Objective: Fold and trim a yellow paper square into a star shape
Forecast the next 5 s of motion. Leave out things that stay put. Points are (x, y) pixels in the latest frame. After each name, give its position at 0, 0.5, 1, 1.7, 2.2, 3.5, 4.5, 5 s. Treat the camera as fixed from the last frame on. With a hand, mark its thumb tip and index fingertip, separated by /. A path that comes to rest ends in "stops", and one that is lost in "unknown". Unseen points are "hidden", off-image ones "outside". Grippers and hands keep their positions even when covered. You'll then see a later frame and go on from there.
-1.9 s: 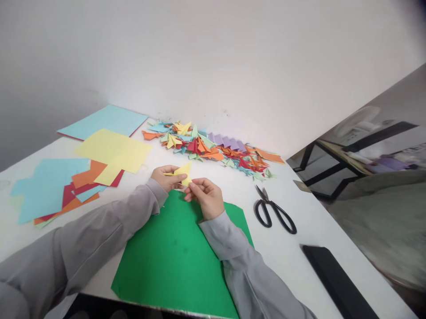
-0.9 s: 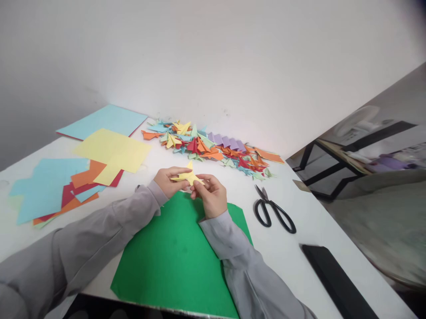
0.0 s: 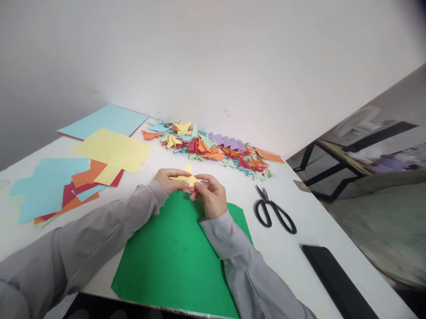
right hand: (195, 182)/(195, 178) (193, 184)/(195, 178) (195, 184)/(195, 181) (199, 185)/(195, 181) (196, 180)/(196, 183) (195, 180)/(195, 183) (198, 178)/(199, 187) (203, 175)/(196, 187)

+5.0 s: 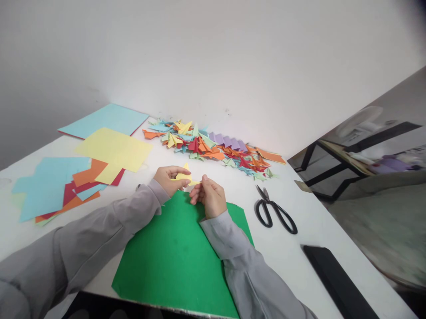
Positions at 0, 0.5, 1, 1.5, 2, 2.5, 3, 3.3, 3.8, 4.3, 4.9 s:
right hand: (203, 175)/(196, 187) (197, 177)/(197, 187) (200, 176)/(194, 187) (192, 180)/(192, 189) (191, 180)/(190, 189) (189, 183)/(190, 189) (193, 180)/(193, 188) (193, 181)/(194, 188) (193, 180)/(194, 187) (187, 185)/(190, 190) (188, 187)/(191, 191)

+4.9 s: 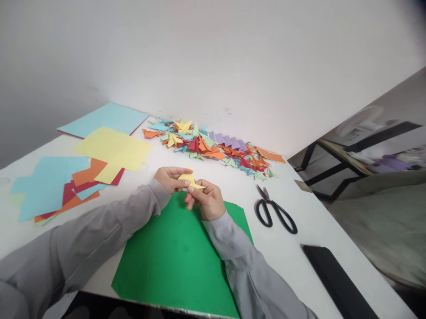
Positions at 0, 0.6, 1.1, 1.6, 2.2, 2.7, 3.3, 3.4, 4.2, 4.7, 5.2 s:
small folded yellow paper: (190, 179) (187, 177) (187, 177) (186, 176) (186, 175) stops
left hand: (194, 184)/(192, 172) (194, 182)/(192, 171) (194, 184)/(192, 171) (193, 185)/(191, 169) (192, 184)/(189, 166) (192, 184)/(189, 165) (191, 179)/(189, 164) (190, 179)/(189, 164) (190, 177)/(184, 162) (191, 180)/(187, 163) (190, 180)/(186, 165)
right hand: (188, 187)/(191, 191) (199, 175)/(193, 190) (191, 180)/(191, 187) (193, 179)/(192, 188) (195, 178)/(194, 185) (194, 178)/(193, 186) (197, 177)/(195, 186) (200, 176)/(197, 184) (197, 177)/(197, 182) (198, 177)/(196, 183) (191, 180)/(191, 186)

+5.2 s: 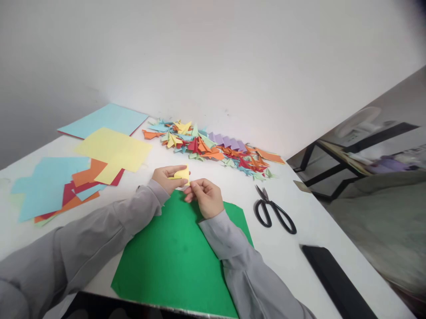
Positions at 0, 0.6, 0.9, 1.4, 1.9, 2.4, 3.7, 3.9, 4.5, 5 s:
small folded yellow paper: (183, 175) (182, 174) (184, 174) (189, 180) (197, 176) (198, 179) (200, 178) (200, 178) (195, 182) (194, 183)
left hand: (190, 181)/(186, 166) (190, 179)/(186, 164) (191, 185)/(188, 165) (194, 192)/(196, 172) (191, 174)/(190, 175) (194, 186)/(191, 178) (190, 183)/(193, 180) (193, 183)/(193, 180) (193, 178)/(192, 182) (193, 179)/(192, 182)
right hand: (190, 181)/(191, 187) (190, 181)/(190, 188) (192, 181)/(193, 188) (188, 183)/(192, 189) (193, 180)/(196, 185) (190, 182)/(191, 182) (197, 177)/(194, 184) (198, 177)/(195, 184) (196, 179)/(194, 187) (196, 180)/(195, 188)

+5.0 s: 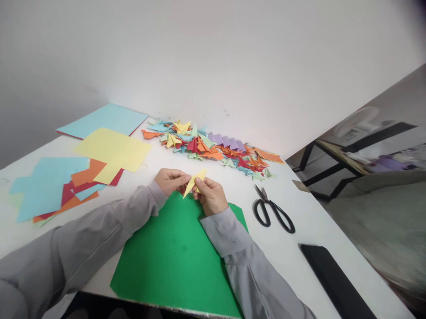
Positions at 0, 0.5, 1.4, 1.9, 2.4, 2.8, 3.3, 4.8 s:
left hand: (193, 178)/(191, 181) (190, 189)/(197, 174) (189, 186)/(196, 187) (190, 185)/(193, 185) (193, 184)/(184, 178) (191, 182)/(183, 176) (188, 183)/(187, 179) (194, 183)/(188, 178)

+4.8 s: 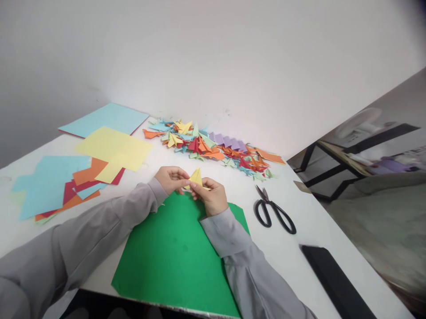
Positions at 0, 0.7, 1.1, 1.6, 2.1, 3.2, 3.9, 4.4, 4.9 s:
left hand: (195, 183)/(188, 178) (194, 181)/(187, 180) (195, 182)/(189, 181) (195, 185)/(187, 181) (195, 186)/(189, 181) (193, 194)/(189, 183) (194, 194)/(191, 181) (197, 187)/(193, 180) (193, 176)/(190, 183)

